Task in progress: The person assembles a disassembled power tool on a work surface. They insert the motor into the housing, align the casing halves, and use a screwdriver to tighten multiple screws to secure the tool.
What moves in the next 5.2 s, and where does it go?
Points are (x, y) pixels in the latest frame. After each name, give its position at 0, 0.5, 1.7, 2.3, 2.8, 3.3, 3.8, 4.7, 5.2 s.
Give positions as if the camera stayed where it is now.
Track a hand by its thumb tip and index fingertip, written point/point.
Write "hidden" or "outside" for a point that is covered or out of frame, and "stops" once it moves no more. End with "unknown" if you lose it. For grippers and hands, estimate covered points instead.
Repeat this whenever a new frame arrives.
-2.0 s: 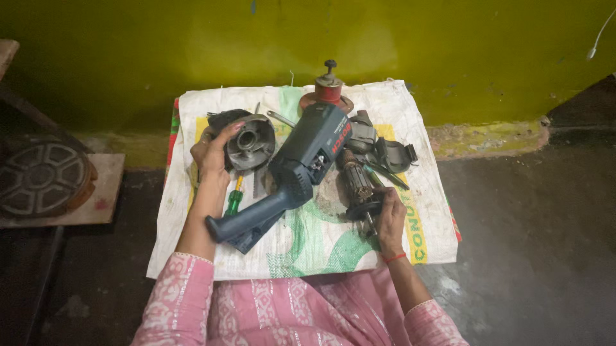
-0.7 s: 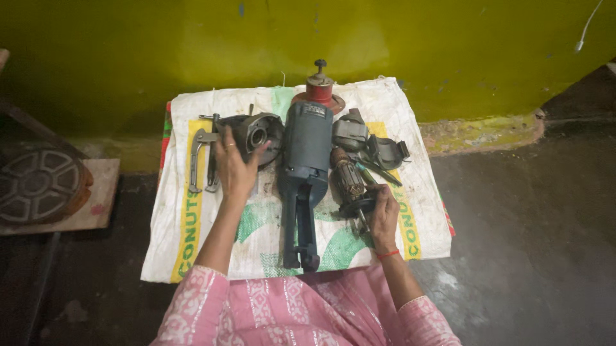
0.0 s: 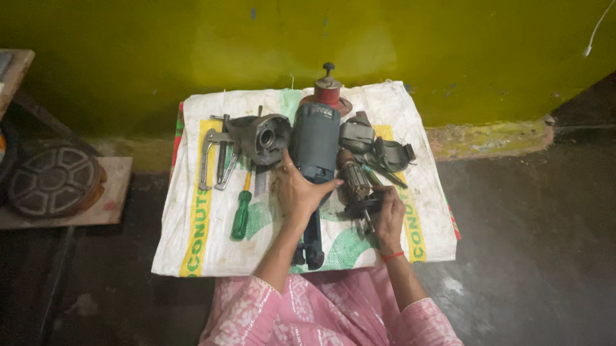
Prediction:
dark blue Bosch power tool housing with handle: (313, 167) (316, 173) (311, 173) (314, 174) (312, 178) (307, 180) (303, 179) (313, 178) (314, 175)
left hand: (342, 182)/(280, 146) (325, 188)/(301, 158) (290, 173)/(313, 171) (291, 178)/(295, 160) (287, 178)/(286, 161) (297, 184)/(303, 167) (290, 183)/(299, 175) (299, 189)/(300, 173) (300, 183)/(296, 170)
right hand: (392, 190)/(376, 191) (391, 190)/(375, 192) (393, 195)/(399, 187) (315, 197)/(342, 181) (315, 219)/(342, 174) (309, 224)/(337, 181) (307, 223)/(337, 180) (315, 221)/(339, 189) (314, 217)/(340, 190)

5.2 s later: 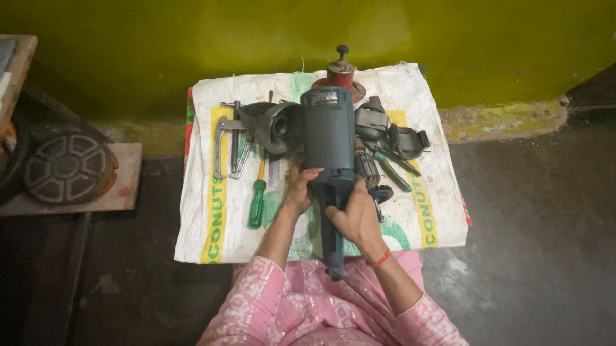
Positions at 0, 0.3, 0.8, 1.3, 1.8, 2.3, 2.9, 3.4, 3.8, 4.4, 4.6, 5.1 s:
dark blue Bosch power tool housing with handle: (330, 165) (329, 167) (329, 164) (328, 159) (325, 157) (324, 148) (314, 165) (308, 155) (311, 157) (306, 155) (308, 154) (302, 153)
motor armature with black fan: (367, 169) (367, 169) (367, 169) (367, 169) (367, 169) (367, 169) (367, 169) (367, 169) (367, 169) (359, 176) (360, 176) (377, 178)
left hand: (314, 173)/(308, 159) (315, 175)/(310, 158) (310, 165)/(316, 159) (318, 161)/(325, 157) (313, 159)/(322, 153) (304, 156)/(316, 153) (290, 161)/(305, 150) (290, 161)/(305, 152) (292, 159)/(307, 151) (297, 164)/(316, 160) stops
right hand: (331, 207)/(355, 179) (333, 208)/(360, 174) (329, 237)/(333, 183) (338, 200)/(350, 163) (333, 166)/(335, 154) (303, 172)/(323, 155) (346, 186)/(351, 169) (311, 198)/(331, 171) (313, 189)/(323, 172) (358, 164)/(378, 155) (348, 170)/(373, 155) (373, 180)/(384, 176)

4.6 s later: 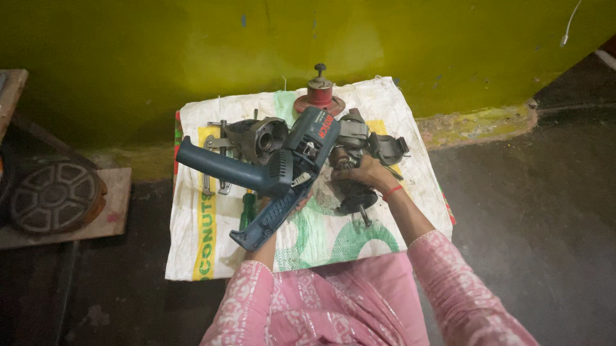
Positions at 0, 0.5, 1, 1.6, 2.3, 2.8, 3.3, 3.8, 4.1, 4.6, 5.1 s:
dark blue Bosch power tool housing with handle: (296, 161) (291, 159) (300, 165) (317, 182) (308, 185) stops
motor armature with black fan: (347, 180) (364, 181) (380, 120) (376, 114) (381, 116) (381, 117) (388, 112) stops
left hand: (285, 171)/(304, 166) (288, 171)/(307, 169) (289, 173)/(309, 173) (291, 178)/(311, 179) (290, 183)/(317, 195) (262, 188)/(274, 192) (244, 161)/(268, 168) (270, 160)/(250, 147) (284, 160)/(262, 150) (279, 158)/(260, 157) (271, 168)/(243, 149)
right hand: (336, 175)/(359, 159) (360, 183)/(371, 178) (375, 127)/(389, 115) (366, 111)/(380, 105) (381, 120)/(392, 94) (376, 112)/(390, 95) (360, 200)/(343, 144) (353, 195)/(352, 148) (356, 199)/(355, 148) (353, 199)/(352, 149) (353, 201)/(350, 150)

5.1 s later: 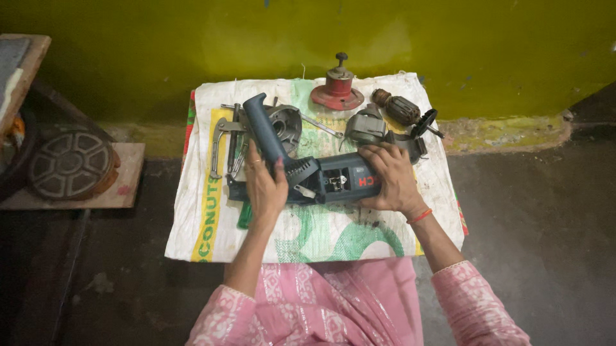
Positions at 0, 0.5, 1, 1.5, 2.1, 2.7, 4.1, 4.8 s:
left hand: (279, 163)/(252, 141) (282, 185)/(322, 146) (280, 191)/(318, 154) (297, 185)/(298, 124) (292, 135)/(287, 128) (289, 146)/(272, 130) (248, 163)/(282, 149) (274, 172)/(288, 157)
right hand: (360, 203)/(361, 150) (362, 204)/(366, 152) (361, 201)/(369, 151) (361, 201)/(371, 148) (363, 201)/(377, 150) (360, 201)/(379, 155) (295, 159)/(299, 146) (289, 165)/(311, 159)

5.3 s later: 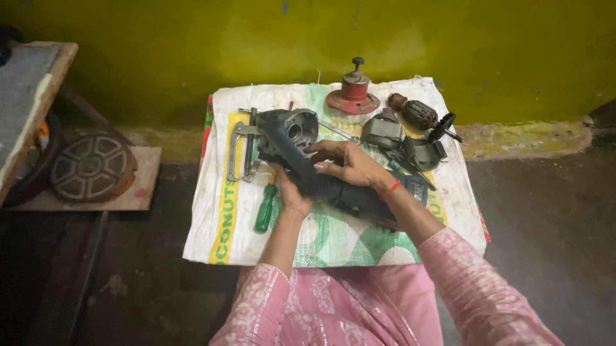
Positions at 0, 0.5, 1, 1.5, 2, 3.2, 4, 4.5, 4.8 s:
dark blue Bosch power tool housing with handle: (336, 189) (336, 194) (337, 198) (334, 186) (336, 187) (340, 201) (342, 182) (340, 183) (338, 169)
left hand: (270, 163)/(303, 153) (275, 163)/(307, 155) (280, 164)/(311, 157) (272, 162)/(311, 161) (275, 162)/(313, 160) (286, 159)/(321, 158) (284, 160)/(314, 155) (290, 172)/(314, 165) (328, 199)/(346, 201)
right hand: (318, 166)/(310, 151) (301, 175)/(306, 168) (301, 179)/(310, 174) (332, 146)/(326, 140) (347, 219)/(359, 162) (333, 233)/(349, 198) (334, 207)/(338, 176) (355, 214)/(351, 156) (360, 191)/(335, 142)

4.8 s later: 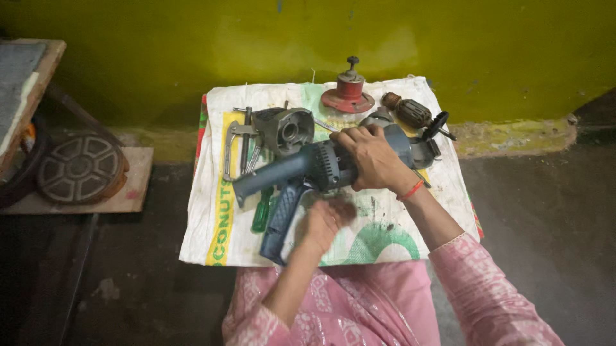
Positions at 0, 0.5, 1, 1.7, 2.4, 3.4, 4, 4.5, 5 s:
dark blue Bosch power tool housing with handle: (335, 163) (326, 167) (326, 170) (326, 171) (325, 171) (331, 170) (325, 164) stops
left hand: (324, 194)/(343, 196) (338, 168)/(321, 138) (355, 140)/(338, 132) (354, 141)/(332, 134) (349, 151)/(340, 132) (342, 188)/(324, 138) (353, 184)/(314, 137) (272, 177)/(262, 172) (272, 181)/(261, 174)
right hand: (357, 185)/(333, 137) (346, 189)/(340, 136) (351, 174)/(360, 146) (352, 173)/(363, 144) (352, 173)/(362, 144) (363, 162)/(381, 136) (366, 160)/(384, 135) (368, 160)/(385, 136) (375, 154)/(390, 136)

